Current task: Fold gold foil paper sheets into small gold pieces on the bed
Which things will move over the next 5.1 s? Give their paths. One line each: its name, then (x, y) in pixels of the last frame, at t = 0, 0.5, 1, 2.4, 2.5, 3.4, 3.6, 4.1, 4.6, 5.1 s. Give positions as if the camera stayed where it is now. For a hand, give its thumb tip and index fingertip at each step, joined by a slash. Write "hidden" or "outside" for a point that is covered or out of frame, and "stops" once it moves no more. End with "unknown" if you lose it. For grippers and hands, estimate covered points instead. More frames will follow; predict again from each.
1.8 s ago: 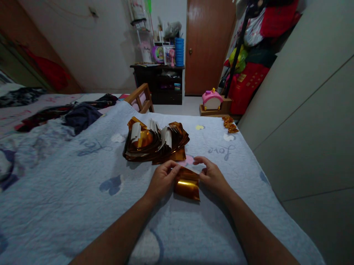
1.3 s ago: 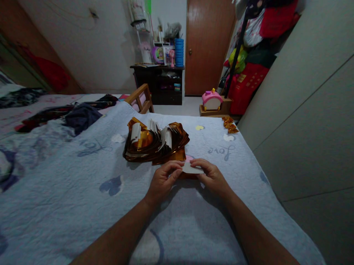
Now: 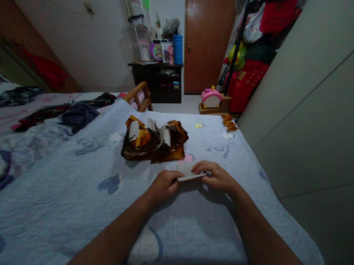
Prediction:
left hand: (183, 181)/(189, 186) (182, 171)/(182, 175) (179, 173)/(183, 165) (184, 181)/(187, 177) (184, 180)/(186, 177) (183, 181)/(186, 172) (183, 181)/(186, 171) (184, 182)/(186, 172) (182, 183)/(186, 173) (182, 184)/(187, 177)
right hand: (202, 179)/(195, 179) (197, 175)/(194, 177) (195, 171)/(197, 160) (195, 169)/(193, 170) (195, 168)/(193, 170) (196, 168)/(193, 169) (196, 168)/(193, 169) (191, 171)/(192, 171) (184, 180)/(192, 170) (190, 178)/(195, 160)

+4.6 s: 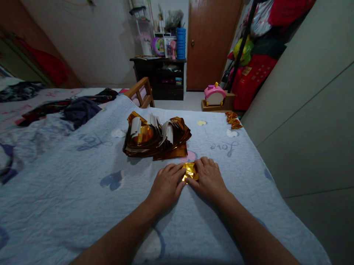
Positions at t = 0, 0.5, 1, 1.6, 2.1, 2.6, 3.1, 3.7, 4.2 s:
left hand: (184, 181)/(188, 171) (184, 182)/(190, 175) (184, 182)/(189, 176) (188, 186)/(191, 177) (191, 183)/(196, 178) (189, 176)/(188, 179) (187, 176)/(187, 179) (186, 175)/(185, 180) (188, 177)/(188, 180)
right hand: (186, 178)/(194, 168) (192, 176)/(197, 158) (200, 176)/(204, 154) (202, 169)/(196, 166) (196, 174)/(192, 171) (190, 177)/(186, 178) (191, 176)/(190, 179) (210, 165)/(208, 170) (198, 177)/(195, 184)

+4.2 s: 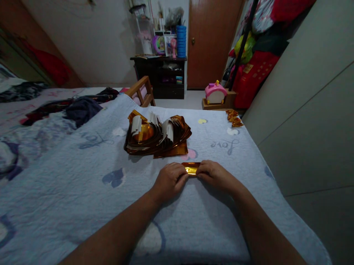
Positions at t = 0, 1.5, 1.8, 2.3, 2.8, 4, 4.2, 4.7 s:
left hand: (188, 175)/(188, 178) (184, 171)/(183, 174) stops
right hand: (198, 174)/(195, 181) (200, 171)/(198, 172) (200, 170)/(198, 172) (199, 170)/(198, 172) (200, 169)/(198, 171) (200, 169)/(197, 171) (200, 169)/(197, 171) (188, 171)/(194, 169)

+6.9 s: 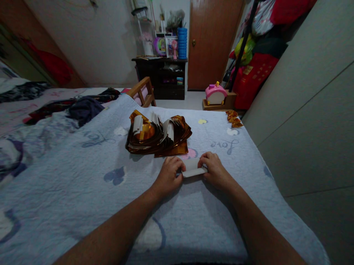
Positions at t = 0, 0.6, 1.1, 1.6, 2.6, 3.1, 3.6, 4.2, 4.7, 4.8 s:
gold foil paper sheet: (192, 169) (192, 169) (193, 174) (191, 171) (192, 168) (188, 162) (190, 165) (189, 171) (190, 174) (190, 175)
left hand: (182, 174)/(185, 174) (188, 166)/(184, 164) (190, 168)/(191, 166) (187, 165)/(191, 160) (195, 179)/(198, 168) (188, 162)/(187, 165) (187, 161)/(185, 159) (182, 167)/(180, 158) (182, 172)/(192, 173) (183, 173)/(192, 173)
right hand: (206, 172)/(199, 169) (198, 164)/(199, 165) (195, 166)/(197, 166) (200, 162)/(202, 161) (196, 166)/(200, 165) (193, 175)/(190, 172) (197, 160)/(196, 161) (196, 168)/(199, 162) (198, 169)/(196, 171) (196, 174)/(195, 172)

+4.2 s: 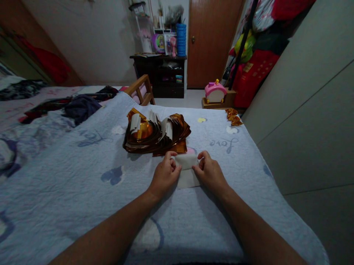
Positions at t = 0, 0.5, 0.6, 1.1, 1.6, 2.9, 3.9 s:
left hand: (180, 166)/(178, 157) (181, 171)/(190, 172) (182, 172)/(191, 172) (182, 171)/(191, 171) (185, 183)/(190, 176) (184, 174)/(187, 174) (184, 172)/(183, 175)
right hand: (194, 167)/(198, 161) (197, 168)/(195, 170) (195, 173)/(194, 171) (198, 186)/(193, 178) (197, 181)/(192, 176) (200, 171)/(195, 172) (198, 174)/(198, 164)

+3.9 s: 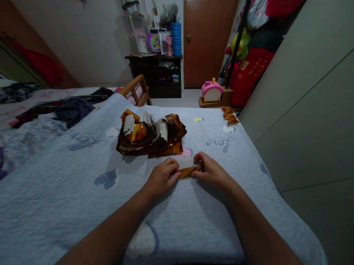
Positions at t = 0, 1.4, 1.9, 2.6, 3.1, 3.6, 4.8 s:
gold foil paper sheet: (187, 168) (186, 168) (185, 168) (184, 168) (184, 168) (183, 164) (183, 162)
left hand: (179, 173)/(178, 176) (178, 171)/(180, 173) (177, 170)/(181, 167) (175, 169)/(170, 169) (175, 169)/(171, 169) (177, 167)/(176, 164) (176, 162)/(179, 163)
right hand: (195, 175)/(194, 164) (193, 169)/(193, 164) (193, 168)/(192, 167) (193, 167)/(194, 162) (193, 167)/(195, 166) (192, 167)/(196, 168) (189, 166)/(186, 161)

